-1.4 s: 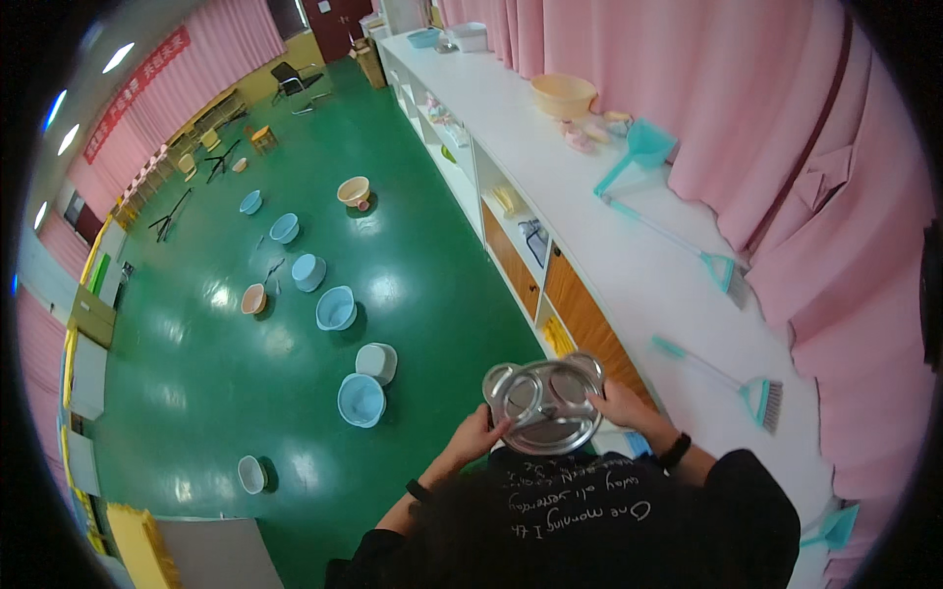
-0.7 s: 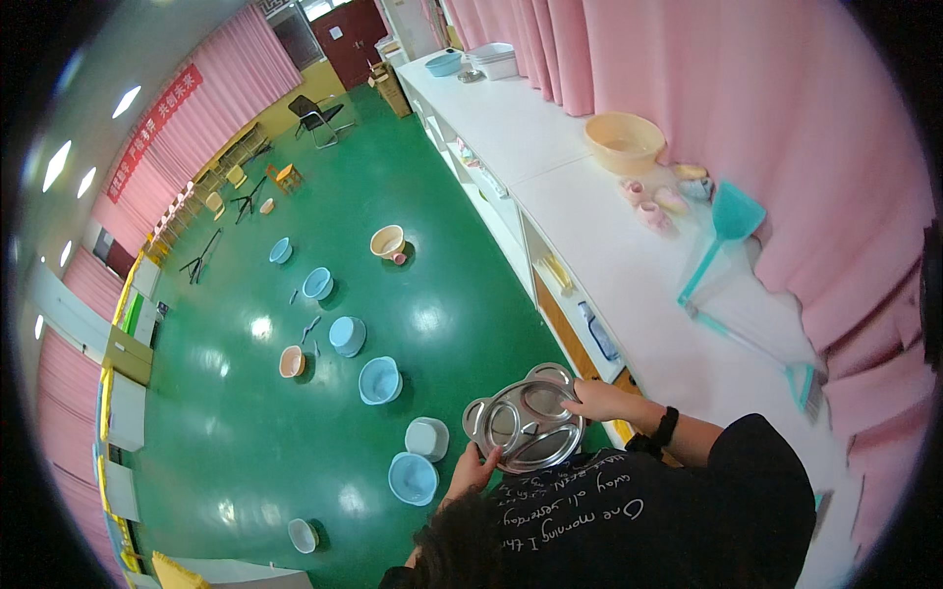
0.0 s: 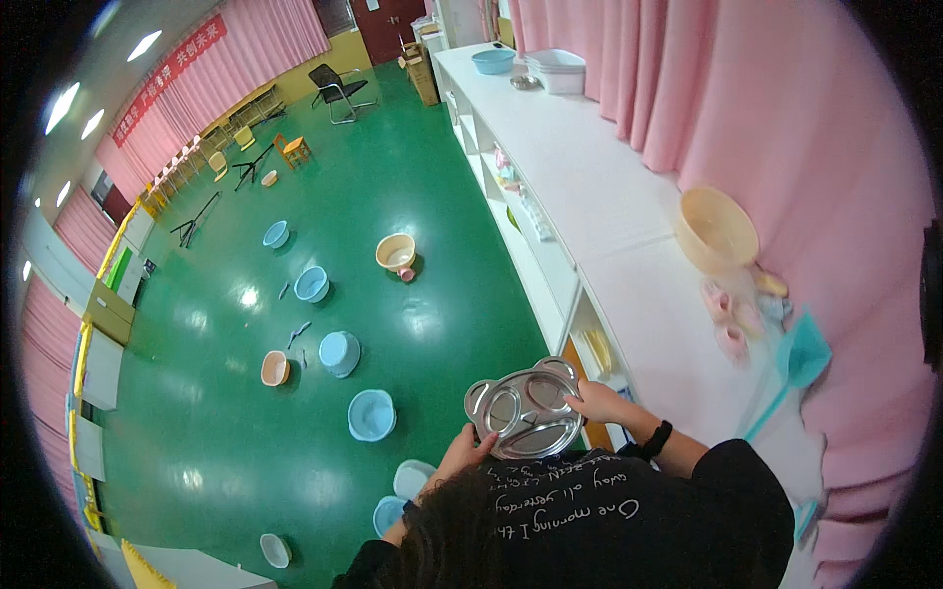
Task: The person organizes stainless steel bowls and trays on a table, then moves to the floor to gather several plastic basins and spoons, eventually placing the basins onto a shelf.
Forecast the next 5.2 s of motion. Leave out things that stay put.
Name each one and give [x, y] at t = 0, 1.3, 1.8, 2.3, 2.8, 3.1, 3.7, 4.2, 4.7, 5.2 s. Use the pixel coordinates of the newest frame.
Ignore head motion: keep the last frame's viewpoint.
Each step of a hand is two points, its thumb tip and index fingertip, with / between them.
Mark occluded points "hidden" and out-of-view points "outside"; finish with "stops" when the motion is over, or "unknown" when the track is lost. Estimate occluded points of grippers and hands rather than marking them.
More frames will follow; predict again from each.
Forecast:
bear-shaped steel divided tray: [528, 411] [464, 204] [456, 160] [478, 130] [513, 124] [528, 121] [542, 115] [542, 116] [536, 100] [536, 100]
left hand: [495, 432]/[481, 429] [443, 213]/[435, 222] [433, 157]/[426, 165] [457, 118]/[453, 125] [497, 104]/[494, 109] [516, 102]/[516, 106] [527, 95]/[532, 94] [525, 98]/[530, 101] [526, 103]/[533, 101] [530, 152]/[532, 156]
right hand: [566, 399]/[579, 397] [487, 180]/[499, 185] [474, 144]/[485, 149] [495, 123]/[501, 128] [523, 122]/[528, 130] [533, 118]/[534, 126] [548, 112]/[550, 122] [528, 116]/[528, 126] [499, 164]/[501, 173] [460, 222]/[461, 230]

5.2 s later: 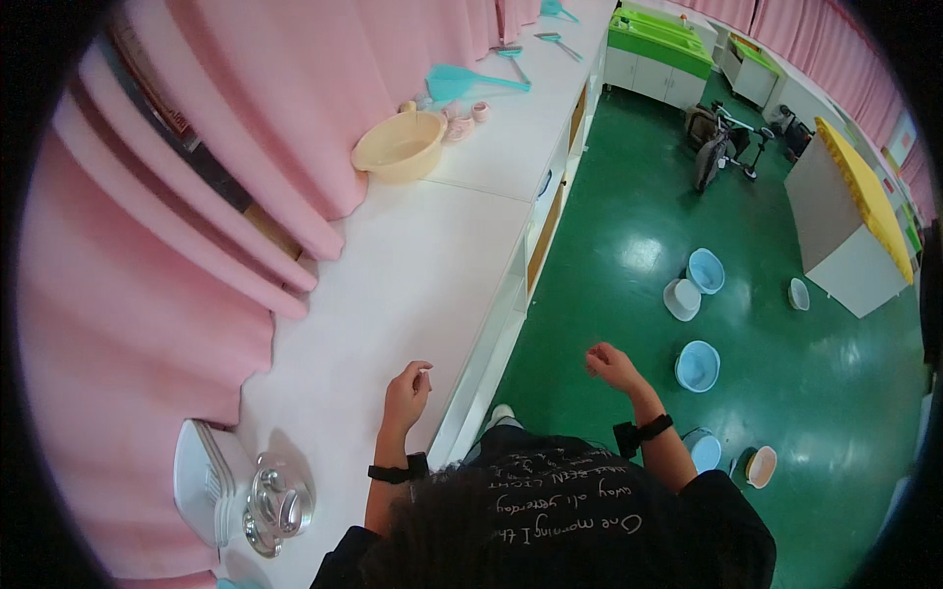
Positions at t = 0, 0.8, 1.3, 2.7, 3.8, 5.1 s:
cream plastic basin: [401, 146] [401, 146] [396, 158] [739, 197] [713, 262] [704, 275]
left hand: [425, 375]/[428, 369] [401, 180]/[405, 190] [390, 170]/[399, 171] [706, 192]/[704, 190] [693, 250]/[690, 252] [710, 253]/[700, 255]
right hand: [588, 357]/[589, 357] [627, 255]/[628, 258] [681, 286]/[681, 291] [743, 231]/[738, 239] [717, 280]/[714, 287] [697, 371]/[697, 378]

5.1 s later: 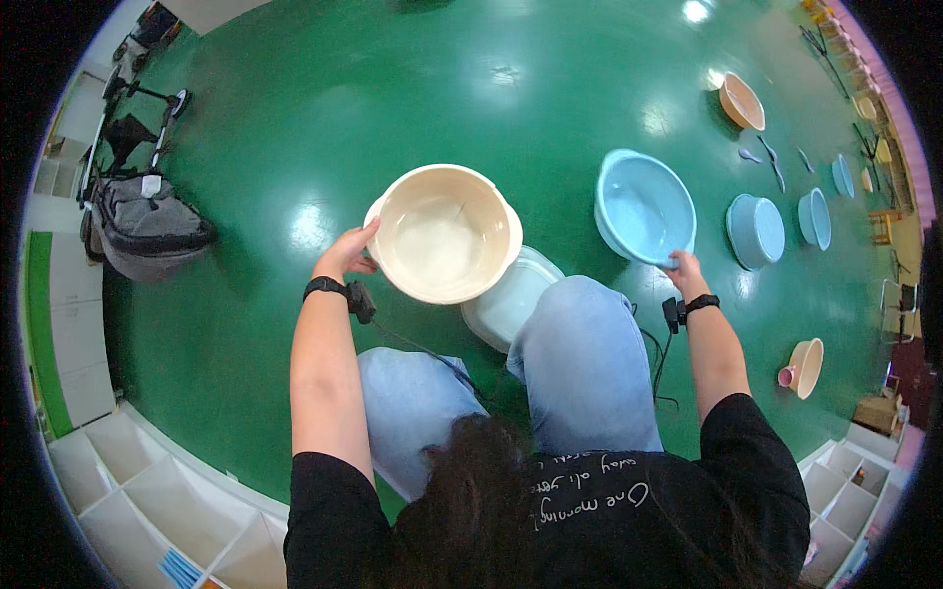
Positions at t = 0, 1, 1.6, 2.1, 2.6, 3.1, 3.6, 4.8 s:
blue plastic basin: [645, 209] [432, 257] [429, 247] [615, 226] [841, 516] hidden hidden hidden
left hand: [376, 220]/[373, 235] [365, 259]/[369, 272] [382, 264]/[377, 264] [471, 262]/[451, 240] [627, 503]/[586, 434] unknown
right hand: [669, 253]/[670, 244] [498, 243]/[510, 221] [504, 228]/[507, 214] [677, 255]/[678, 231] [806, 475]/[804, 441] unknown

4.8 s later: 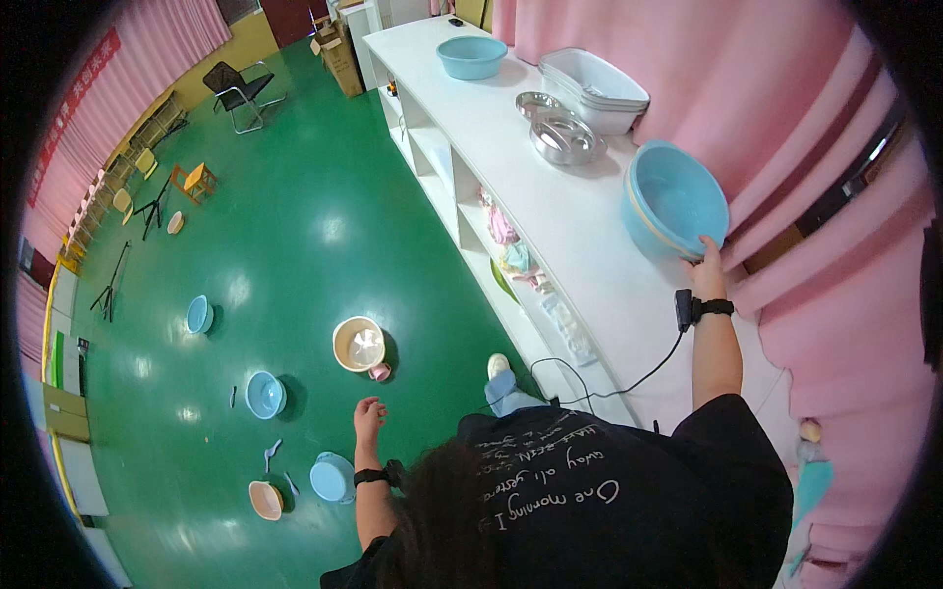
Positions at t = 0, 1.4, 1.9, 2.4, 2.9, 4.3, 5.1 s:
cream plastic basin: [635, 211] [644, 168] [630, 158] stops
blue plastic basin: [637, 228] [631, 181] [634, 171] stops
blue plastic basin: [678, 199] [653, 147] stops
cream plastic basin: [359, 343] [359, 343] [359, 343] [359, 343] [357, 343] [329, 158] [666, 121]
left hand: [374, 405]/[375, 399] [369, 374]/[373, 376] [331, 450]/[334, 450] [370, 431]/[375, 432] [374, 410]/[367, 415] [339, 387]/[344, 388] [385, 346]/[384, 352]
right hand: [684, 259]/[700, 236] [678, 188]/[683, 201] [475, 156]/[482, 151] [385, 309]/[385, 306] [379, 350]/[394, 350] [411, 161]/[407, 163] [723, 164]/[715, 162]

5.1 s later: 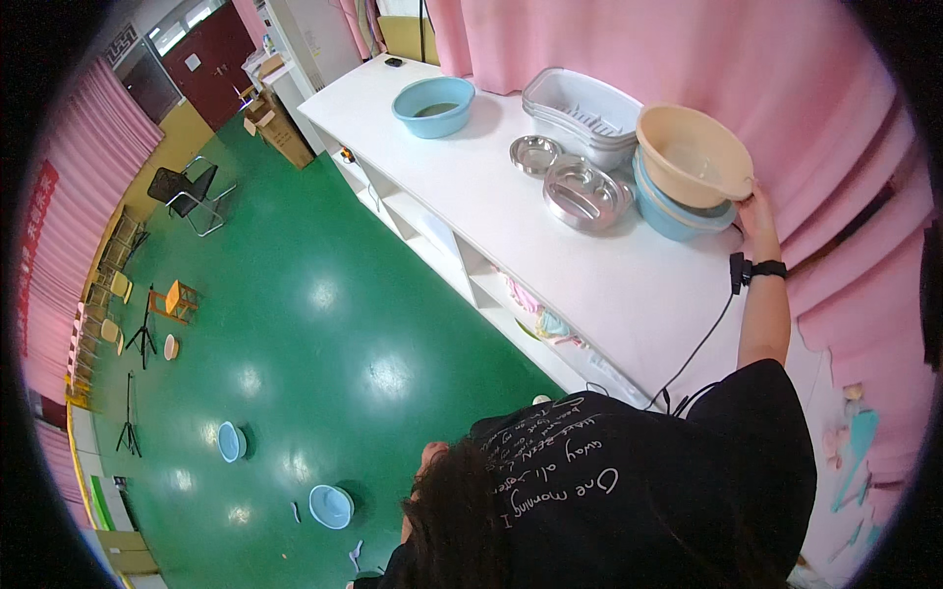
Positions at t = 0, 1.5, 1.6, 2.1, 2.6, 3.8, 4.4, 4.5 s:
cream plastic basin: [694, 155] [733, 187] [733, 187] hidden hidden hidden hidden hidden
blue plastic basin: [424, 566] [424, 566] [424, 566] [424, 566] [424, 566] [424, 566] [445, 568] [434, 569]
left hand: [447, 451]/[448, 457] [461, 530]/[464, 528] [448, 548]/[453, 545] outside outside [448, 585]/[446, 572] [464, 563]/[463, 560] [455, 567]/[454, 565]
right hand: [754, 186]/[743, 181] [586, 209]/[586, 200] [528, 245]/[525, 235] [293, 422]/[292, 415] [245, 463]/[245, 459] [321, 484]/[321, 475] stops

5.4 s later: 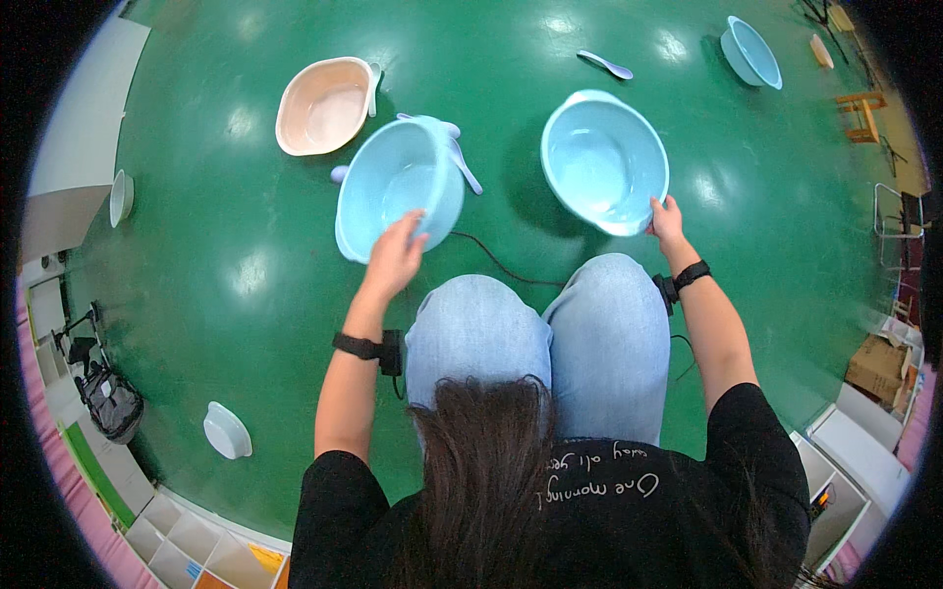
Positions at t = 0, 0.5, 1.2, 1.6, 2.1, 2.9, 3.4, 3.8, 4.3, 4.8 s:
blue plastic basin: [399, 191] [375, 180] hidden hidden hidden hidden hidden hidden hidden hidden
blue plastic basin: [604, 162] [465, 176] [428, 198] [454, 192] [608, 220] [898, 405] [907, 183] hidden [833, 48] [772, 48]
left hand: [421, 238]/[419, 214] [429, 264]/[428, 252] [356, 192]/[349, 186] [370, 199]/[365, 207] [372, 215]/[362, 166] [849, 213]/[819, 149] [853, 65]/[827, 48] unknown
right hand: [652, 196]/[655, 194] [524, 133]/[521, 119] [491, 186]/[505, 182] [522, 156]/[537, 165] [734, 189]/[716, 228] [902, 434]/[879, 422] [921, 251]/[905, 260] unknown

